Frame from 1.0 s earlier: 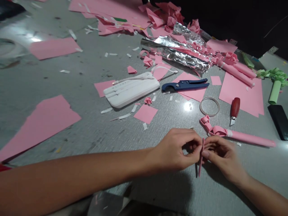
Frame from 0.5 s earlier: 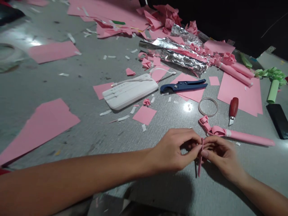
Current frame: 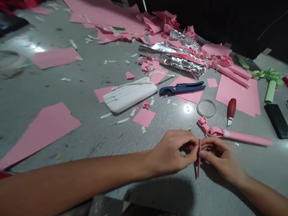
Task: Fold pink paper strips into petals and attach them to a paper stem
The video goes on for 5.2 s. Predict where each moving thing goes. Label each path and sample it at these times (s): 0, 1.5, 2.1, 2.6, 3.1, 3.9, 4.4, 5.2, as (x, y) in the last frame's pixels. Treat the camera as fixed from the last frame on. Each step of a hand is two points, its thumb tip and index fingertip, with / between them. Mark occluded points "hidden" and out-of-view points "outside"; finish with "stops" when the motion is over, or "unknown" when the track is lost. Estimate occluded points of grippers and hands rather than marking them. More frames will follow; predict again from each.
narrow pink paper strip: (199, 158) (214, 141) (216, 142) (236, 136) (232, 134) (236, 138) (236, 137) (234, 135)
left hand: (196, 145)/(198, 150) (197, 145)/(198, 151) (199, 144)/(200, 147) (222, 132)/(223, 135) (218, 131)/(216, 135) (219, 132)/(222, 136) (219, 132)/(223, 136) (218, 132)/(220, 136)
right hand: (198, 153)/(198, 148) (218, 146)/(216, 128) (208, 149)/(200, 150) (228, 136)/(213, 135) (221, 135)/(210, 137) (221, 136)/(212, 139) (220, 136)/(214, 140) (220, 135)/(211, 137)

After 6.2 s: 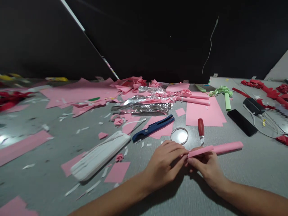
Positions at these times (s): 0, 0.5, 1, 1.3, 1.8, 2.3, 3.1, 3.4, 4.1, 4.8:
narrow pink paper strip: (200, 151) (200, 155) (199, 160) (202, 156) (200, 159) (198, 159) (204, 161) (200, 165) (185, 155) (186, 168)
left hand: (186, 155)/(190, 157) (184, 155)/(188, 159) (184, 154)/(186, 158) (184, 153)/(186, 157) (185, 156)/(187, 158) (183, 153)/(183, 158) (168, 133)/(170, 133) (176, 139)/(170, 152) (184, 151)/(186, 155) (187, 156)/(190, 159)
right hand: (186, 158)/(187, 160) (186, 158)/(184, 156) (186, 160)/(183, 159) (188, 158)/(186, 154) (187, 161)/(184, 157) (187, 160)/(183, 159) (195, 159)/(189, 154) (193, 164)/(187, 154) (192, 163)/(185, 150) (188, 158)/(186, 159)

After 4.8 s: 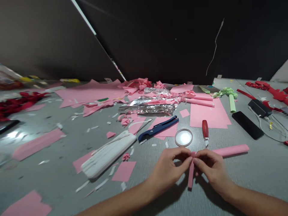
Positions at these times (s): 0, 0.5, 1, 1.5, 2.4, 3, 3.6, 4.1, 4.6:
narrow pink paper strip: (192, 170) (193, 172) (191, 175) (193, 171) (192, 168) (194, 161) (194, 162) (194, 162) (194, 157)
left hand: (192, 158)/(196, 160) (192, 156)/(196, 158) (190, 158)/(193, 162) (192, 158)/(195, 153) (191, 159)/(195, 161) (194, 159)/(196, 153) (192, 161)/(196, 162) (193, 161)/(197, 163) (192, 156)/(197, 156)

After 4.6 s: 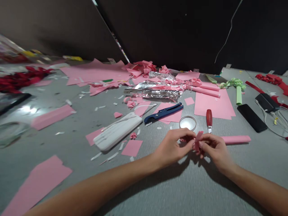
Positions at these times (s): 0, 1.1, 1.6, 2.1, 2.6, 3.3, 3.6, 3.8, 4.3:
narrow pink paper strip: (198, 142) (212, 123) (210, 122) (201, 138) (201, 139) (198, 138) (200, 139) (200, 140) (201, 147)
left hand: (196, 140)/(200, 141) (187, 137)/(188, 136) (192, 137)/(193, 132) (192, 139)/(191, 132) (192, 142)/(193, 134) (190, 142)/(194, 125) (190, 139)/(190, 131) (192, 140)/(193, 137) (194, 147)/(192, 150)
right hand: (197, 142)/(196, 143) (213, 125)/(212, 119) (215, 129)/(210, 125) (207, 140)/(204, 142) (203, 142)/(199, 141) (203, 141)/(201, 142) (204, 141)/(201, 142) (202, 143)/(199, 144) (201, 148)/(199, 150)

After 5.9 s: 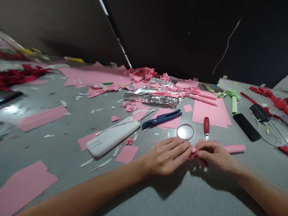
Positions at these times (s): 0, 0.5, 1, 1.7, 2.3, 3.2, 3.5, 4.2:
narrow pink paper strip: (194, 151) (193, 151) (192, 149) (195, 151) (196, 154) (196, 148) (197, 144) (196, 145)
left hand: (186, 155)/(194, 152) (186, 163)/(192, 155) (186, 167)/(193, 160) (194, 151)/(196, 148) (196, 154)/(197, 154) (196, 148)/(195, 151) (194, 144)/(195, 147) (195, 147)/(195, 145)
right hand: (195, 154)/(193, 159) (193, 153)/(193, 160) (191, 153)/(193, 159) (195, 151)/(195, 160) (195, 154)/(200, 164) (197, 148)/(196, 157) (197, 147)/(196, 149) (198, 146)/(196, 146)

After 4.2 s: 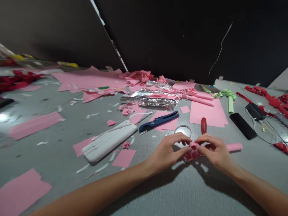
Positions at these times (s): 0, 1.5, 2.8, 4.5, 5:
narrow pink paper strip: (194, 145) (195, 150) (183, 136) (169, 151) (170, 151)
pink paper stem tube with looped end: (212, 149) (212, 150) (210, 151) (204, 147) (205, 148)
left hand: (192, 147)/(192, 146) (192, 155)/(195, 154) (181, 134)/(184, 135) (166, 153)/(170, 148) (173, 137)/(178, 135)
right hand: (194, 146)/(193, 146) (194, 154)/(196, 162) (199, 152)/(201, 151) (226, 149)/(221, 143) (225, 132)/(220, 128)

